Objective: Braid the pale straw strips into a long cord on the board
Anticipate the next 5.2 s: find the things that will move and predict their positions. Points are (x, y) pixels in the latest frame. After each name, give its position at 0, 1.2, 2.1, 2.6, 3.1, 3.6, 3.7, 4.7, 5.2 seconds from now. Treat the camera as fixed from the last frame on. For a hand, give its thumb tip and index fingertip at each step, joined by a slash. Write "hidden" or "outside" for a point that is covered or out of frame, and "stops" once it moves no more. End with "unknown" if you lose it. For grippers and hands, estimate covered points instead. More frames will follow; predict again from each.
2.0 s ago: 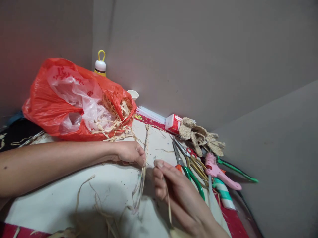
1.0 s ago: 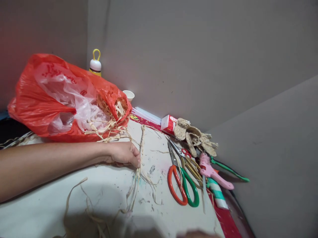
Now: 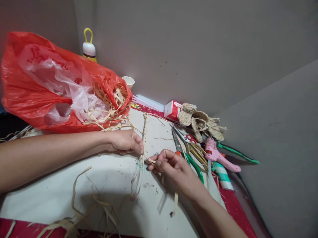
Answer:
pale straw strip: (173, 186) (154, 185) (168, 195) (169, 191) (166, 188) (162, 189) (164, 192) (148, 187) hidden
left hand: (148, 155)/(141, 153) (149, 152)/(142, 151) (150, 154)/(142, 152) (148, 158)/(140, 156) (147, 156)/(141, 157) (141, 155)/(136, 155) (141, 155)/(137, 157) (144, 157)/(142, 162) (145, 156)/(142, 161)
right hand: (154, 158)/(160, 165) (151, 156)/(152, 163) (147, 157)/(144, 157) (148, 157)/(144, 160) (151, 158)/(150, 164) (146, 154)/(150, 166) (146, 155)/(146, 166) (146, 159)/(150, 162) (145, 158)/(147, 162)

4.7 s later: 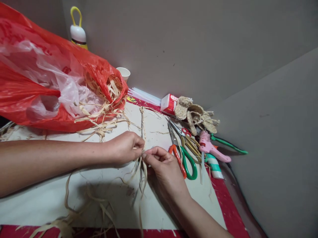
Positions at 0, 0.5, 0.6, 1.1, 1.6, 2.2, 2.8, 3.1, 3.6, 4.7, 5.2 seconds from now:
left hand: (139, 152)/(137, 158) (141, 151)/(138, 157) (143, 151)/(140, 157) (146, 156)/(145, 157) (147, 152)/(147, 152) (149, 151)/(146, 150) (147, 151)/(147, 151) (144, 149)/(144, 153) (136, 146)/(137, 152) (127, 153)/(129, 156) (135, 175)/(138, 169)
right hand: (142, 154)/(147, 156) (141, 153)/(143, 157) (142, 153)/(143, 159) (145, 153)/(145, 156) (154, 148)/(152, 159) (145, 155)/(145, 158) (144, 150)/(149, 157) (143, 146)/(145, 161) (140, 147)/(142, 155) (143, 147)/(150, 163) (142, 147)/(139, 154)

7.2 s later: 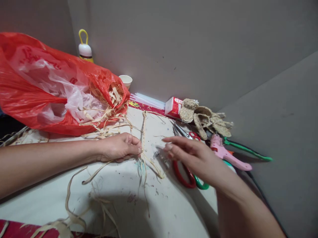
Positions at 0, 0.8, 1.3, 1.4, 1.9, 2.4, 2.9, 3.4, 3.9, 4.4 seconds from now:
pale straw strip: hidden (202, 160) (203, 149) (198, 151) (185, 142) (160, 151) (170, 178) (163, 181) (170, 180) (170, 179)
right hand: (162, 149)/(158, 147) (188, 140)/(192, 147) (194, 134)/(198, 135) (190, 135)/(192, 136) (183, 135)/(180, 125) (162, 150)/(161, 156) (151, 155)/(155, 162) (146, 156)/(151, 163) (146, 156)/(153, 165) (147, 156)/(155, 165)

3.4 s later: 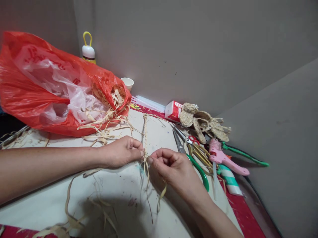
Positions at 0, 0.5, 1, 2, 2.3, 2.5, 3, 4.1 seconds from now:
pale straw strip: (164, 185) (173, 184) (171, 183) (159, 175) (152, 176) (151, 176) (152, 179) (149, 179)
right hand: (148, 159)/(152, 166) (148, 159)/(154, 168) (148, 158)/(156, 168) (154, 154)/(158, 155) (149, 153)/(151, 163) (148, 155)/(149, 164) (144, 155)/(148, 160) (143, 157)/(147, 168)

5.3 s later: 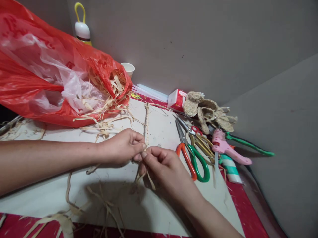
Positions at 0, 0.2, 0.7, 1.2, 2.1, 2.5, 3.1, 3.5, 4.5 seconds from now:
left hand: (148, 148)/(142, 157) (148, 149)/(143, 158) (150, 150)/(145, 155) (155, 149)/(142, 153) (149, 150)/(143, 157) (147, 150)/(142, 155) (145, 150)/(142, 155) (143, 149)/(140, 155) (144, 165)/(145, 163)
right hand: (142, 151)/(143, 166) (142, 156)/(143, 169) (145, 160)/(142, 160) (157, 153)/(162, 165) (142, 151)/(144, 159) (144, 151)/(146, 163) (150, 152)/(158, 163) (146, 151)/(158, 161) (144, 150)/(156, 167)

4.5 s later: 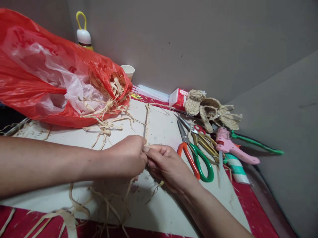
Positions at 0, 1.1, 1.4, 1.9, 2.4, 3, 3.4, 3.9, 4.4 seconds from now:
left hand: (143, 163)/(145, 161) (146, 149)/(144, 158) (145, 150)/(144, 160) (149, 150)/(143, 157) (148, 149)/(144, 160) (148, 149)/(140, 157) (150, 148)/(143, 157) (153, 147)/(146, 157) (148, 150)/(146, 160)
right hand: (143, 148)/(156, 165) (146, 149)/(148, 160) (143, 152)/(152, 163) (147, 153)/(154, 164) (148, 148)/(150, 163) (144, 158)/(146, 169) (141, 180)/(136, 184) (150, 140)/(146, 153) (147, 147)/(152, 163)

